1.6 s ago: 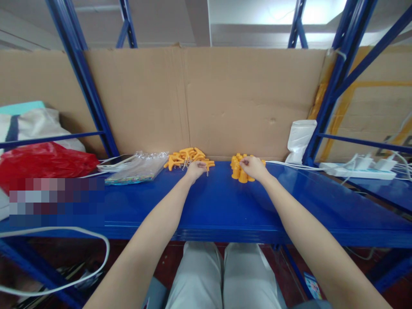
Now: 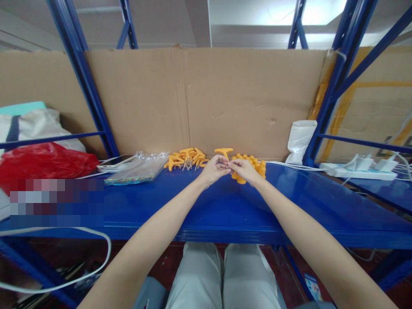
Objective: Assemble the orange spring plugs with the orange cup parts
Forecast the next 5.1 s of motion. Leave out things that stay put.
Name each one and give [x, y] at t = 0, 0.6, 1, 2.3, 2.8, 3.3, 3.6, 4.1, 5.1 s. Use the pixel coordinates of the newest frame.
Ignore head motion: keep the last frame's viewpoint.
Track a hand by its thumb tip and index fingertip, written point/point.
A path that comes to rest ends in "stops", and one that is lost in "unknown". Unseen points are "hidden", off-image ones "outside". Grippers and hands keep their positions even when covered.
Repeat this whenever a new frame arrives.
orange T-handled spiral plug: [224, 154] [217, 153] [215, 171] [219, 167] [220, 167] [218, 165] stops
orange plastic cup part: [241, 180] [241, 180] [241, 180] [241, 180] [241, 177] [241, 178] [239, 173] [237, 166] [237, 163]
left hand: [231, 172]/[226, 162] [225, 165]/[221, 159] [213, 159]/[213, 160] [220, 165]/[218, 165] [222, 164]/[219, 165] [217, 161]/[216, 164] [217, 159]/[214, 162] [216, 158]/[215, 160] [215, 157]/[217, 159]
right hand: [225, 163]/[226, 169] [226, 167]/[225, 169] [228, 165]/[227, 172] [244, 177]/[244, 174] [240, 177]/[243, 176] [239, 177]/[240, 175] [238, 177]/[239, 171] [232, 171]/[233, 167] [228, 163]/[231, 164]

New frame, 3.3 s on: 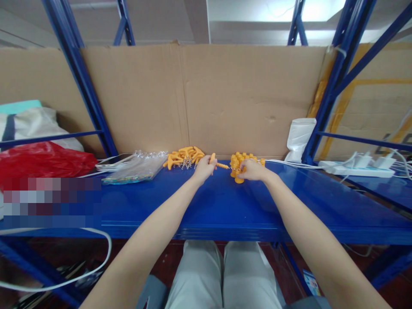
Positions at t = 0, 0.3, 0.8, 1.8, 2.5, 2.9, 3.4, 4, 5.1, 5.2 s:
orange plastic cup part: [239, 176] [238, 171] [236, 164] [235, 161] [238, 161] [234, 158] [234, 159] [236, 160] [235, 157] [234, 157]
right hand: [238, 175]/[240, 174] [237, 175]/[239, 170] [231, 169]/[232, 165] [227, 162]/[230, 163] [233, 152]/[235, 159] [234, 158]/[235, 157] [235, 159]/[238, 158] [237, 151]/[243, 165] [238, 150]/[240, 158] [235, 156]/[238, 157]

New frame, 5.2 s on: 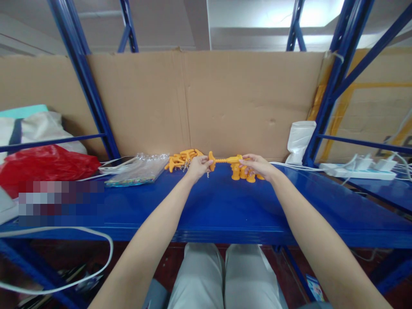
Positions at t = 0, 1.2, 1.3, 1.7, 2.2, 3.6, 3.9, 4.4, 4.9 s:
orange T-handled spiral plug: [216, 160] [217, 164] [217, 164] [217, 165] [218, 164] [218, 166] [217, 166] [219, 169] [219, 165]
left hand: [216, 162]/[214, 160] [214, 165]/[215, 162] [215, 165]/[216, 163] [218, 165]/[216, 163] [221, 166]/[216, 164] [220, 168]/[216, 165] [223, 168]/[216, 167] stops
right hand: [236, 158]/[239, 159] [237, 162]/[242, 167] [236, 160]/[243, 167] [237, 158]/[243, 167] [236, 159]/[241, 163] [236, 156]/[239, 168] [236, 156]/[240, 169] [238, 159]/[240, 167] [239, 156]/[240, 164]

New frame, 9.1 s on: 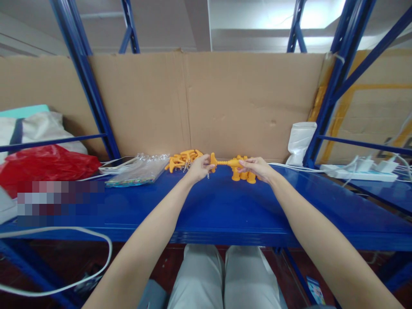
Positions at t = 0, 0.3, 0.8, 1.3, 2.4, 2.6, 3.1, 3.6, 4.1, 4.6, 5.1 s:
orange T-handled spiral plug: [216, 163] [216, 163] [217, 165] [216, 169] [218, 173] [219, 175] [222, 177] [222, 179] [223, 175] [224, 174] [224, 171]
orange plastic cup part: [236, 163] [235, 164] [235, 166] [233, 170] [223, 183] [221, 188] [224, 188] [222, 187] [226, 184] [226, 182] [221, 178]
left hand: [215, 166]/[214, 161] [215, 166]/[213, 162] [216, 166]/[214, 164] [216, 170]/[214, 168] [215, 165]/[211, 167] [215, 167]/[213, 169] [219, 175]/[217, 167] [225, 188]/[225, 175] [228, 188]/[227, 181] [230, 185]/[229, 177] [222, 177]/[215, 166]
right hand: [234, 161]/[237, 164] [234, 160]/[237, 166] [237, 157]/[237, 170] [235, 160]/[238, 174] [219, 177]/[225, 187] [217, 186]/[224, 193] [223, 183]/[227, 183] [244, 167]/[240, 171] [247, 164]/[242, 168] [255, 159]/[254, 161] [247, 176]/[249, 175]

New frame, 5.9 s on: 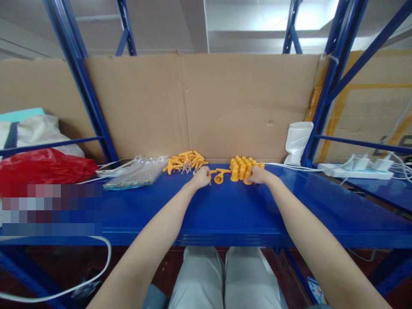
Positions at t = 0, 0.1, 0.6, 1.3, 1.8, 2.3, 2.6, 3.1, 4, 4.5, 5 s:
orange plastic cup part: [248, 177] [247, 177] [244, 177] [241, 177] [242, 179] [240, 177] [239, 167] [238, 167] [233, 169] stops
right hand: [245, 181]/[243, 174] [244, 181]/[245, 180] [242, 185]/[244, 184] [245, 183]/[242, 177] [245, 186]/[244, 180] [238, 180]/[243, 178] [238, 171]/[241, 167] [237, 171]/[239, 166] [233, 172]/[235, 167] [232, 163]/[237, 174] [231, 163]/[234, 169]

